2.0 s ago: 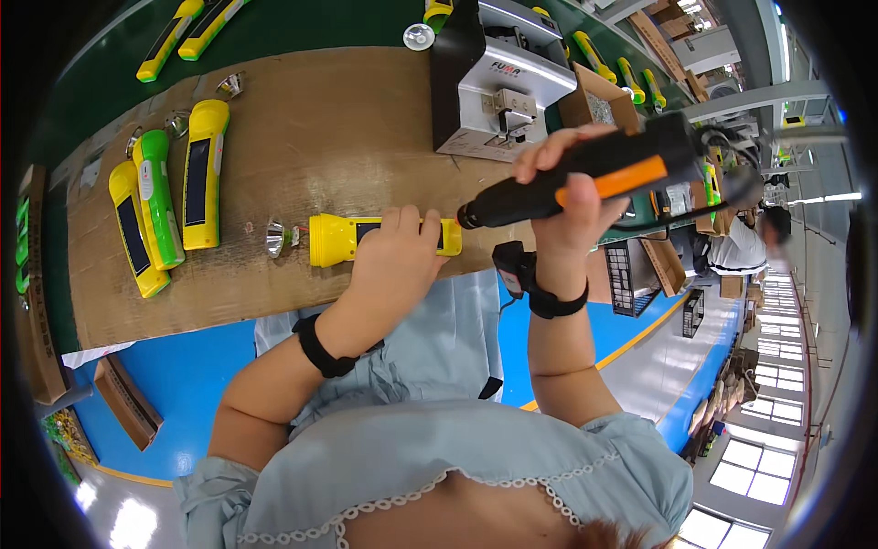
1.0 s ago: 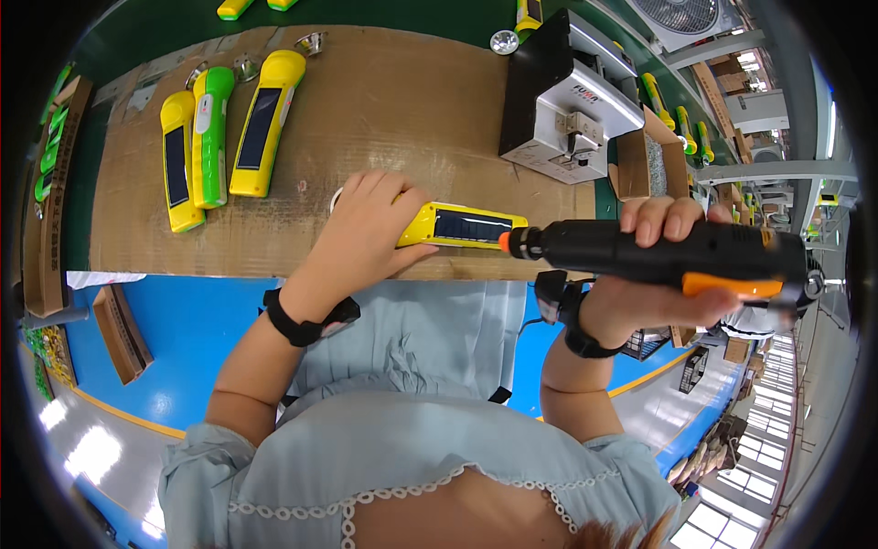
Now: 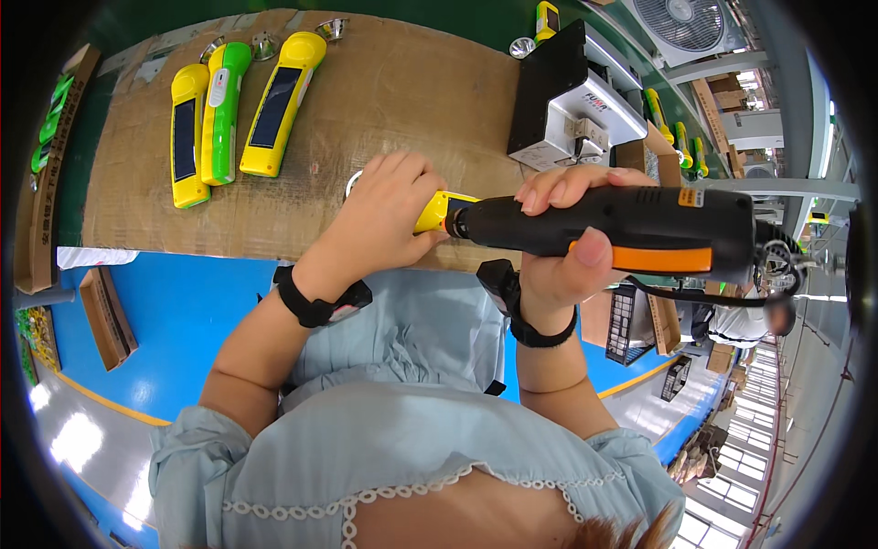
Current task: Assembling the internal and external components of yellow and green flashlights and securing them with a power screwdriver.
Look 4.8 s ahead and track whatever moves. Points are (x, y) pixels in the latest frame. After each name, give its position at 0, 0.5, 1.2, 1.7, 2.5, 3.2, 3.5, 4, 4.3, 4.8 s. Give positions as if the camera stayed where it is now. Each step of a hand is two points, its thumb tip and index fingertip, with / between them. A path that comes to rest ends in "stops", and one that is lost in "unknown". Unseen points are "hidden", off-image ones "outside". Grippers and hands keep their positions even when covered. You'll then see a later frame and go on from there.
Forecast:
black and orange power screwdriver: (610, 229) (710, 252) (679, 193) (628, 183) (592, 119) (654, 277) (648, 284) (713, 195) (707, 140) (685, 279)
yellow and green solar flashlight: (442, 211) (495, 218) (499, 210) (459, 212) (449, 207) (525, 44) (556, 22) stops
yellow and green solar flashlight: outside outside outside outside outside outside outside outside (418, 155) (442, 221)
left hand: (436, 233)/(441, 192) (429, 240)/(440, 193) (397, 229)/(433, 190) (399, 228)/(433, 189) (409, 228)/(432, 182) (446, 122)/(436, 80) outside (398, 31)/(411, 3) (419, 215)/(418, 162) (457, 239)/(459, 201)
right hand: (599, 240)/(613, 165) (769, 289)/(761, 224) (730, 191)/(710, 155) (648, 184)/(655, 132) (527, 115)/(566, 79) (641, 294)/(655, 252) (624, 286)/(648, 252) (698, 166)/(713, 167) (696, 102)/(706, 115) (700, 283)/(699, 229)

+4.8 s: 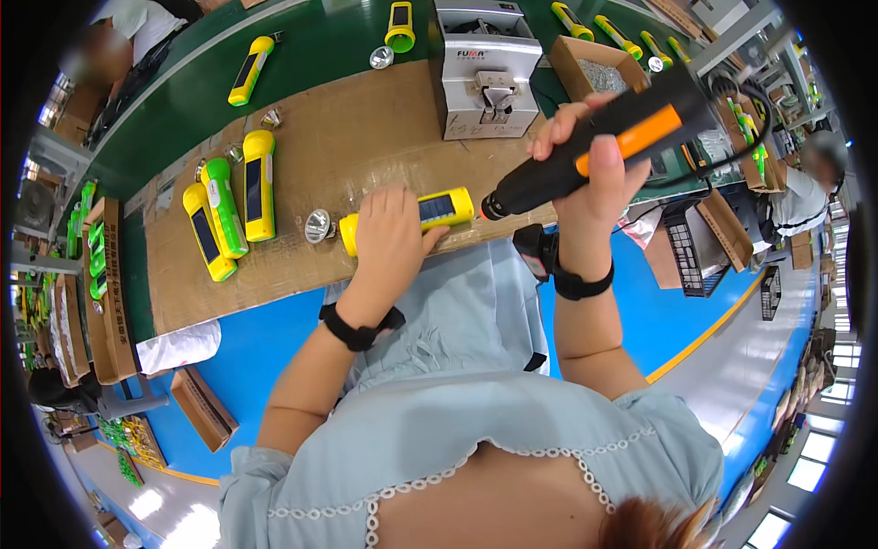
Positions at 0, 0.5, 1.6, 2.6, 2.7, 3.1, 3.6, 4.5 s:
black and orange power screwdriver: (598, 148) (582, 157) (615, 96) (564, 88) (558, 90) (551, 91) (514, 91) (572, 20)
left hand: (435, 229)/(416, 197) (447, 224)/(424, 193) (444, 223)/(426, 188) (469, 217)/(461, 186) (470, 216)/(462, 186) (469, 220)/(463, 187) (471, 215)/(458, 182) (381, 241)/(366, 203)
right hand: (603, 139)/(591, 94) (561, 149)/(587, 116) (599, 71)/(621, 58) (547, 70)/(547, 52) (539, 71)/(541, 53) (524, 72)/(537, 59) (465, 103)/(492, 72) outside

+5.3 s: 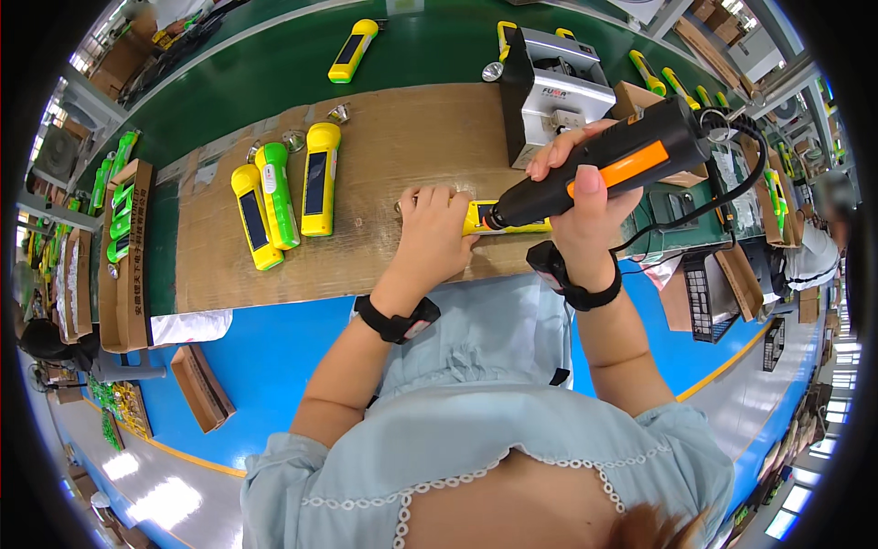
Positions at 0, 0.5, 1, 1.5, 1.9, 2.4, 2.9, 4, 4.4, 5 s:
black and orange power screwdriver: (601, 163) (559, 173) (615, 163) (661, 100) (654, 114) (646, 87) (593, 124) (533, 121) (607, 115) (669, 150)
yellow and green solar flashlight: (491, 217) (491, 226) (494, 222) (509, 222) (504, 221) (502, 223) (491, 222) (482, 217) (490, 218) (482, 37)
yellow and green solar flashlight: (353, 51) (353, 51) (353, 51) (353, 51) (353, 51) (353, 51) (353, 51) (353, 51) (353, 51) (399, 28)
left hand: (472, 236)/(469, 202) (469, 247)/(468, 210) (463, 242)/(463, 206) (457, 243)/(462, 206) (452, 243)/(459, 204) (436, 244)/(458, 203) (439, 245)/(460, 200) (462, 240)/(461, 201) (458, 250)/(448, 219) (409, 62)/(385, 50)
right hand: (568, 169)/(591, 128) (506, 186)/(538, 145) (580, 162)/(608, 128) (636, 65)/(659, 75) (636, 83)/(648, 86) (622, 56)/(642, 62) (564, 113)/(568, 92) (485, 129)/(509, 99) (584, 128)/(593, 83) (637, 151)/(654, 123)

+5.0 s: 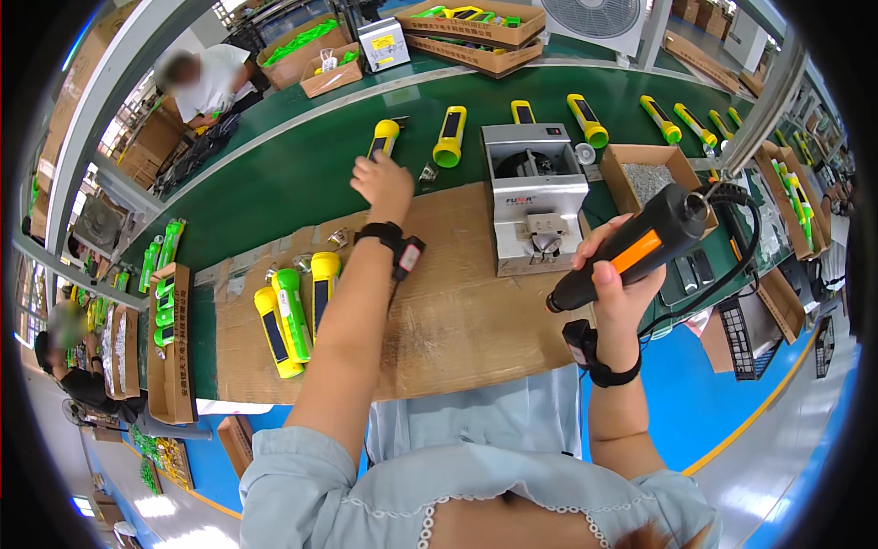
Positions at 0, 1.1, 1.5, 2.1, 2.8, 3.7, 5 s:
black and orange power screwdriver: (631, 248) (618, 242) (590, 321) (553, 316) (645, 188) (587, 266) (578, 275)
yellow and green solar flashlight: (381, 145) (425, 374) (433, 367) (421, 362) (437, 359) (438, 365) (431, 369)
left hand: (405, 169)/(381, 161) (471, 386)/(466, 352) (501, 348)/(475, 329) (505, 350)/(484, 319) stops
right hand: (587, 264)/(615, 218) (604, 214)/(609, 195) (574, 318)/(591, 272) (520, 322)/(546, 282) (619, 168)/(642, 156) (567, 259)/(571, 225) (559, 265)/(567, 229)

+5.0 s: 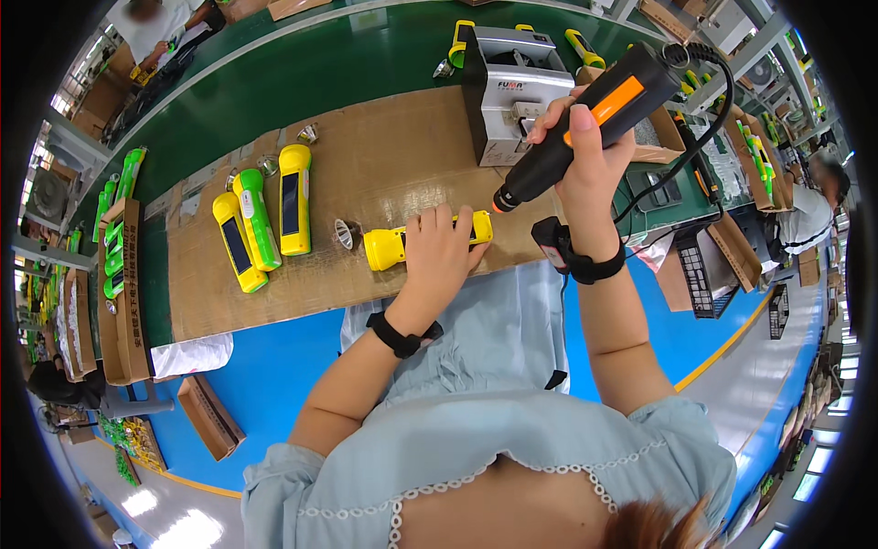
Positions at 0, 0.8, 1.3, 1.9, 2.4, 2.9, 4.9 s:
black and orange power screwdriver: (587, 126) (529, 132) (578, 119) (595, 53) (581, 123) (524, 138) (598, 72)
yellow and green solar flashlight: (428, 239) (421, 239) (426, 237) (458, 231) (452, 229) (442, 228) (482, 216)
left hand: (484, 242)/(466, 214) (492, 245)/(471, 210) (487, 240)/(470, 207) (485, 225)/(475, 197) (431, 248)/(415, 216) (448, 241)/(427, 213) (398, 258)/(410, 211)
right hand: (574, 109)/(573, 91) (490, 143)/(512, 113) (558, 113)/(571, 91) (560, 26)/(584, 31) (569, 105)/(560, 83) (483, 143)/(492, 110) (569, 46)/(597, 35)

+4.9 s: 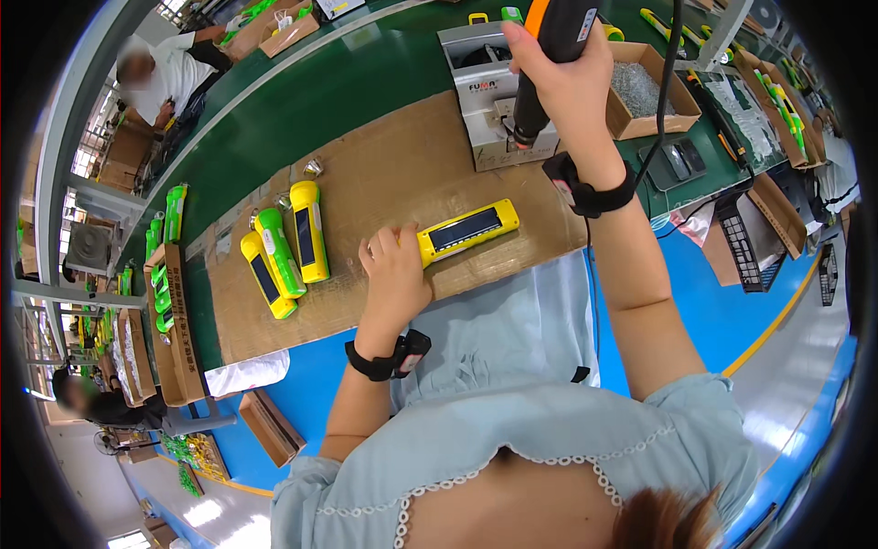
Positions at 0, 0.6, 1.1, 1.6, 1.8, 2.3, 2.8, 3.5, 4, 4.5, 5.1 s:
black and orange power screwdriver: (553, 52) (446, 117) (426, 120) (417, 129) (413, 133) (559, 154) (574, 109) (563, 56) (572, 39) (578, 115) (568, 136)
yellow and green solar flashlight: (454, 236) (446, 240) (446, 236) (443, 235) (444, 235) (390, 98) (393, 52) stops
yellow and green solar flashlight: (309, 232) (309, 232) (309, 232) (309, 232) (309, 232) (309, 232) (332, 238) (459, 263) (457, 219) stops
left hand: (411, 273)/(415, 227) (431, 266)/(421, 225) (431, 263)/(420, 221) (428, 262)/(417, 220) (427, 264)/(419, 224) (411, 138)/(363, 129) (357, 226)/(331, 205) (462, 262)/(459, 239) (474, 240)/(453, 204) stops
right hand: (510, 33)/(542, 10) (401, 146)/(414, 112) (371, 152)/(400, 109) (372, 163)/(391, 119) (370, 172)/(392, 117) (520, 173)/(549, 115) (554, 91)/(571, 70) (537, 28)/(551, 26) (532, 16)/(561, 12) (558, 93)/(566, 76) (535, 131)/(554, 108)

